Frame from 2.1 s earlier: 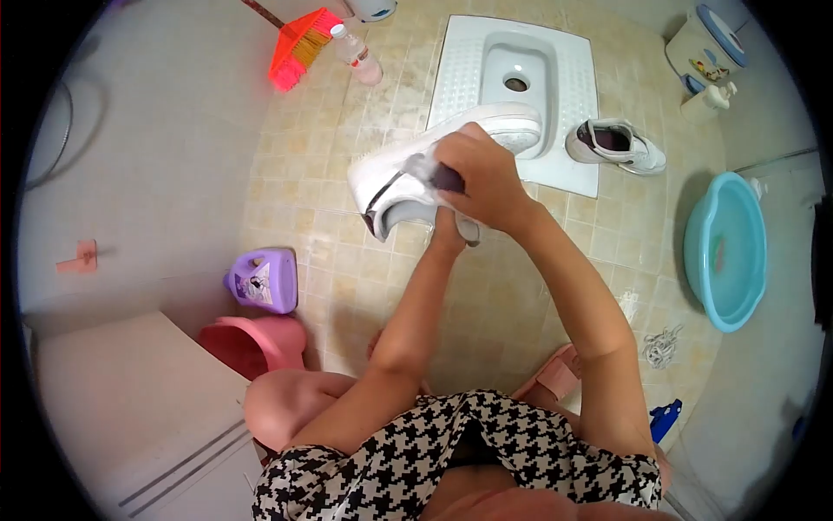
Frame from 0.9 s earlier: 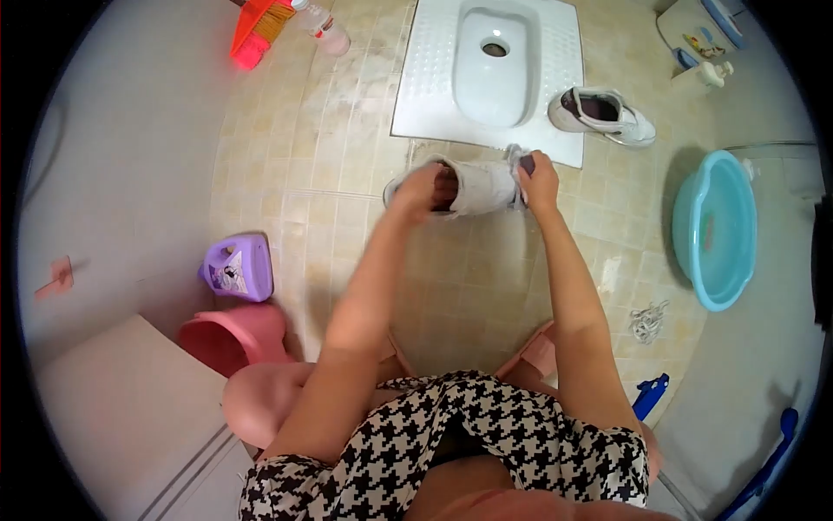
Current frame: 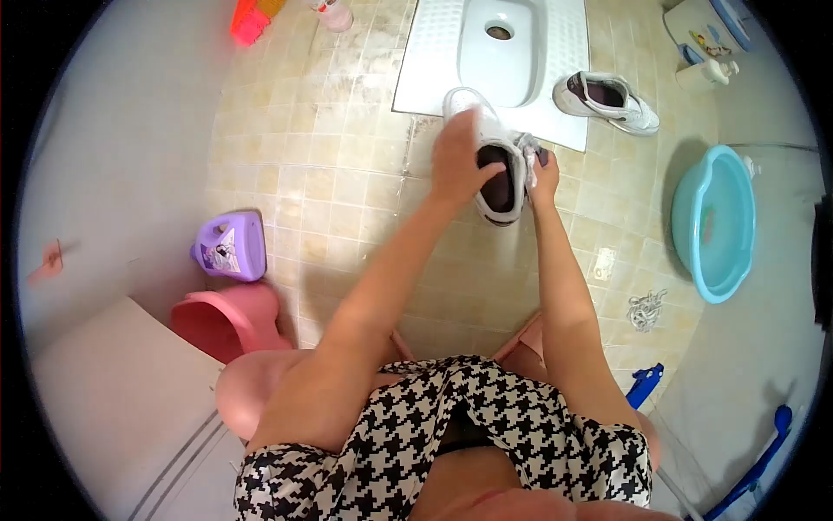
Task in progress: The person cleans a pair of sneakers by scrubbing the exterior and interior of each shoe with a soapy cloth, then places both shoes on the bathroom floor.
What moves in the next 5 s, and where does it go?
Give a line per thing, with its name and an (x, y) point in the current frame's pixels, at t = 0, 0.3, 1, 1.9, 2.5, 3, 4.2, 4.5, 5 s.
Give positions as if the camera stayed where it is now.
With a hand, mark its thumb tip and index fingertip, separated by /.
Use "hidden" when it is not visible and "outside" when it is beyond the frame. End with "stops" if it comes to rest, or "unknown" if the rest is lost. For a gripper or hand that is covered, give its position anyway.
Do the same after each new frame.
white sneaker with dark swoosh: (492, 159) (490, 159) (496, 176) (493, 160) (482, 145) (477, 146) (477, 140) (476, 139) (477, 151)
soapy gray-purple cloth: (532, 156) (540, 169) (545, 176) (538, 176) (547, 185) (537, 183) (542, 174) (540, 175) (539, 168)
left hand: (504, 150)/(478, 125) (486, 106)/(472, 106) (505, 142)/(518, 108) (495, 129)/(502, 115) (506, 180)/(512, 175) (496, 181)/(510, 173) (508, 160)/(508, 157) (506, 162)/(505, 160) (492, 214)/(495, 193)
right hand: (528, 150)/(533, 153) (532, 155)/(537, 159) (543, 161)/(545, 161) (522, 167)/(529, 165) (532, 175)/(537, 173) (523, 183)/(529, 169) (532, 173)/(539, 166) (532, 172)/(538, 165) (534, 168)/(539, 159)

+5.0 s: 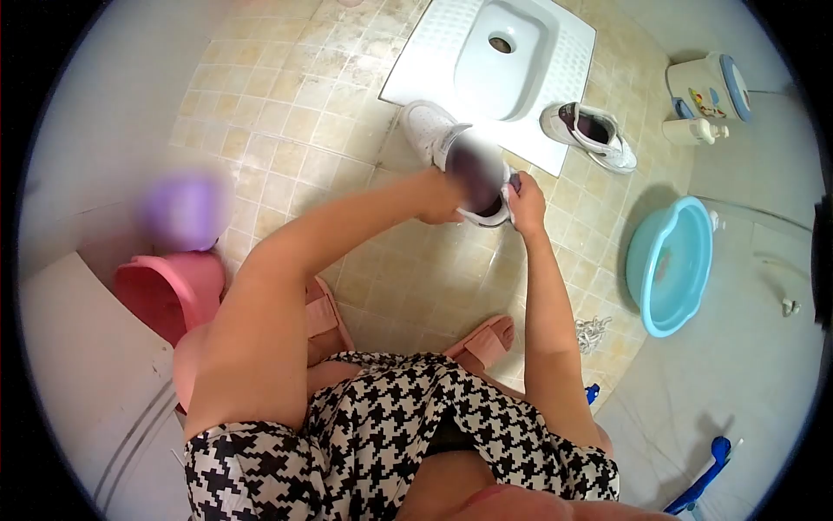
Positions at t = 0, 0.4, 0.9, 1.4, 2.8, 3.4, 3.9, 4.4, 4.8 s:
white sneaker with dark swoosh: (458, 156) (461, 156) (469, 152) (457, 153) (494, 134) (512, 144) (498, 116) (492, 127) (504, 201)
soapy gray-purple cloth: (514, 185) (516, 188) (523, 195) (508, 211) (528, 106) (543, 112) (512, 171) (514, 171) (544, 177)
left hand: (461, 221)/(466, 201) (472, 215)/(465, 212) (477, 206)/(476, 206) (498, 222)/(484, 217) (464, 78)/(522, 107) (534, 123)/(536, 131) (513, 119)/(506, 139) (493, 130)/(486, 152) (504, 259)/(480, 245)
right hand: (509, 184)/(516, 176) (509, 184)/(513, 179) (513, 180)/(509, 179) (516, 196)/(503, 192) (517, 83)/(524, 88) (531, 95)/(536, 95) (505, 170)/(527, 167) (515, 171)/(528, 172) (539, 171)/(545, 175)

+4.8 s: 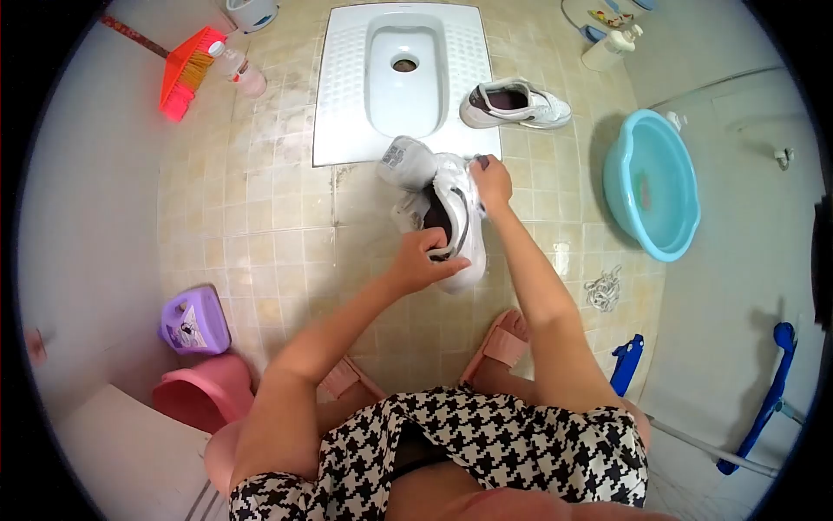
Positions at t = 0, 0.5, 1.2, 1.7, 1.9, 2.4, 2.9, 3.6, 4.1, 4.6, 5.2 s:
white sneaker with dark swoosh: (442, 208) (439, 217) (428, 251) (385, 221) (335, 204) (311, 206) stops
white sneaker with dark swoosh: (515, 106) (515, 106) (515, 106) (515, 106) (516, 110) (449, 189) (439, 184) (429, 201) (412, 201) (417, 226) (424, 238)
soapy gray-purple cloth: (480, 167) (465, 171) (443, 208) (485, 148) (488, 147) (437, 275) (472, 141) (473, 165) (430, 185) (390, 227) (473, 174)
left hand: (460, 260)/(433, 257) (431, 302)/(424, 288) (422, 303)/(415, 302) (351, 287)/(347, 276) (307, 264)/(304, 259) (428, 232)/(421, 227) (434, 185)/(439, 181) (416, 198)/(427, 188) (422, 198)/(430, 189) (423, 221)/(429, 214) (435, 227)/(441, 218)
right hand: (472, 164)/(481, 165) (456, 168)/(464, 165) (445, 219)/(437, 202) (479, 132)/(501, 102) (482, 131)/(496, 118) (434, 280)/(431, 256) (469, 144)/(471, 131) (469, 167)/(477, 155) (428, 194)/(423, 173) (387, 234)/(379, 217) (463, 184)/(462, 169)

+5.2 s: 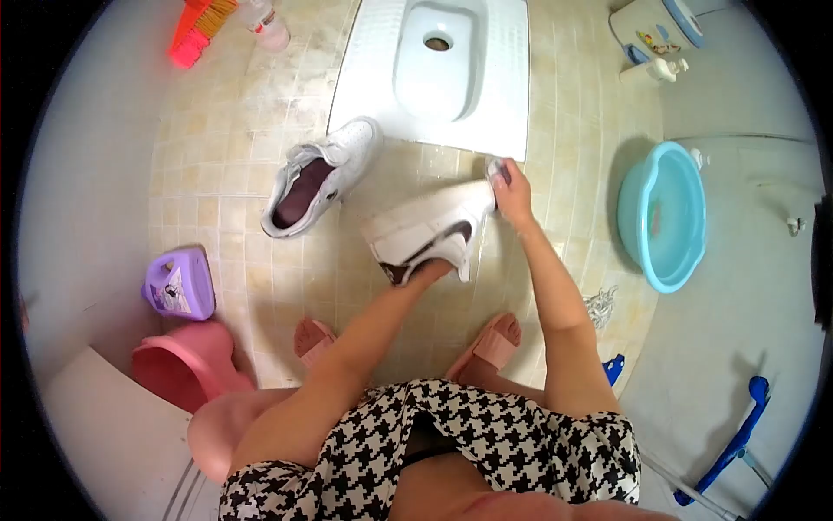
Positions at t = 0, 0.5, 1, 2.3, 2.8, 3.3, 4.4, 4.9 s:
white sneaker with dark swoosh: (433, 228) (426, 226) (419, 215) (421, 196) (423, 183) (419, 166) (374, 104) (326, 131)
soapy gray-purple cloth: (498, 173) (494, 175) (480, 166) (453, 129) (451, 138) (465, 153) (419, 167) (430, 165)
left hand: (448, 220)/(454, 211) (440, 217)/(447, 207) (438, 206)/(448, 195) (432, 184)/(442, 162) (444, 177)/(448, 151) (453, 177)/(455, 147) (379, 123)/(408, 102) (335, 120)/(372, 94)
right hand: (487, 182)/(487, 166) (497, 187)/(501, 170) (478, 179)/(486, 161) (454, 135)/(459, 117) (454, 143)/(461, 121) (464, 169)/(473, 139) (423, 175)/(440, 149) (440, 169)/(452, 148)

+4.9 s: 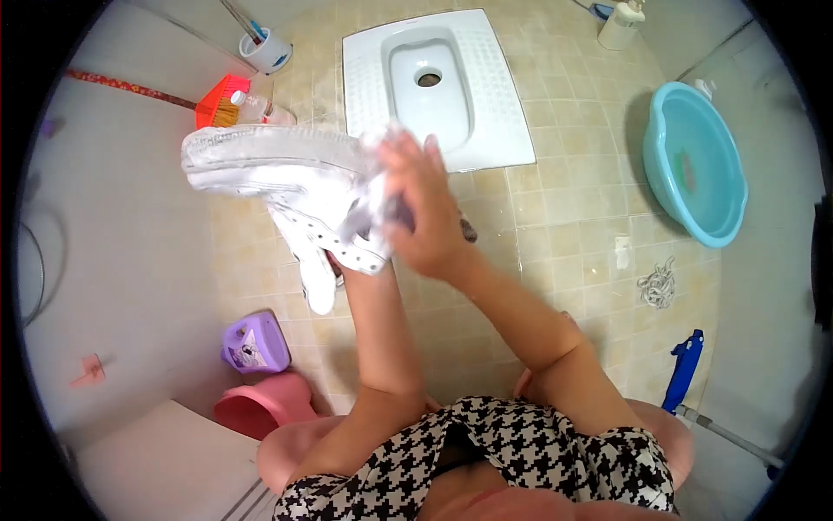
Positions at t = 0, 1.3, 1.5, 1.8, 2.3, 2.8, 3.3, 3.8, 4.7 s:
white sneaker with dark swoosh: (319, 195) (475, 210) (450, 174) (427, 195) (396, 180) (357, 196) (362, 200) (372, 200) (421, 220)
soapy gray-purple cloth: (381, 198) (490, 156) (450, 194) (396, 147) (424, 188) (420, 207) (421, 196) (428, 189) (496, 174)
left hand: (328, 184)/(349, 154) (497, 191)/(514, 180) (450, 168)/(470, 152) (415, 175)/(430, 158) (389, 183)/(401, 157) (366, 224)/(361, 175) (331, 205)/(341, 178) (340, 205)/(346, 177) (411, 206)/(437, 185)
right hand: (393, 198)/(392, 179) (491, 166)/(492, 143) (456, 201)/(452, 176) (406, 150)/(412, 142) (406, 210)/(417, 183) (410, 225)/(419, 191) (411, 212)/(410, 180) (427, 199)/(428, 174) (492, 185)/(497, 160)

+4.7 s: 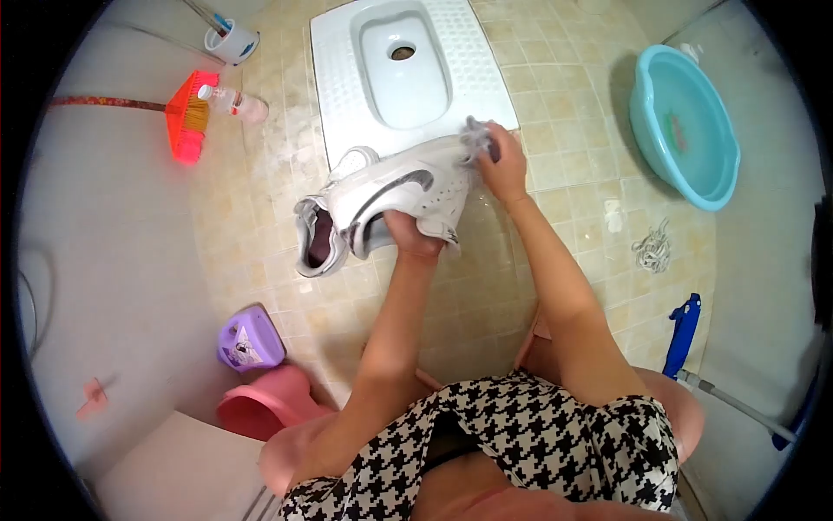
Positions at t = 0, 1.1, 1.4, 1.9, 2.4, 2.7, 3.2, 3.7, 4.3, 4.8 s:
white sneaker with dark swoosh: (404, 195) (446, 230) (451, 222) (442, 220) (408, 202) (374, 194) (380, 187) (386, 178) (431, 207) (435, 218)
soapy gray-purple cloth: (479, 142) (466, 184) (472, 154) (459, 146) (408, 108) (401, 189) (412, 161) (406, 166) (443, 115) (409, 233)
left hand: (391, 182)/(417, 158) (450, 202)/(464, 188) (453, 197)/(467, 182) (430, 198)/(442, 183) (386, 202)/(399, 183) (353, 190)/(375, 162) (354, 180)/(378, 155) (365, 182)/(385, 161) (413, 191)/(433, 175) (416, 211)/(433, 196)
right hand: (475, 154)/(479, 128) (456, 202)/(451, 182) (472, 160)/(471, 144) (458, 157)/(461, 141) (411, 115)/(416, 98) (406, 207)/(404, 177) (409, 179)/(417, 141) (404, 171)/(403, 149) (445, 120)/(455, 111) (416, 232)/(402, 218)

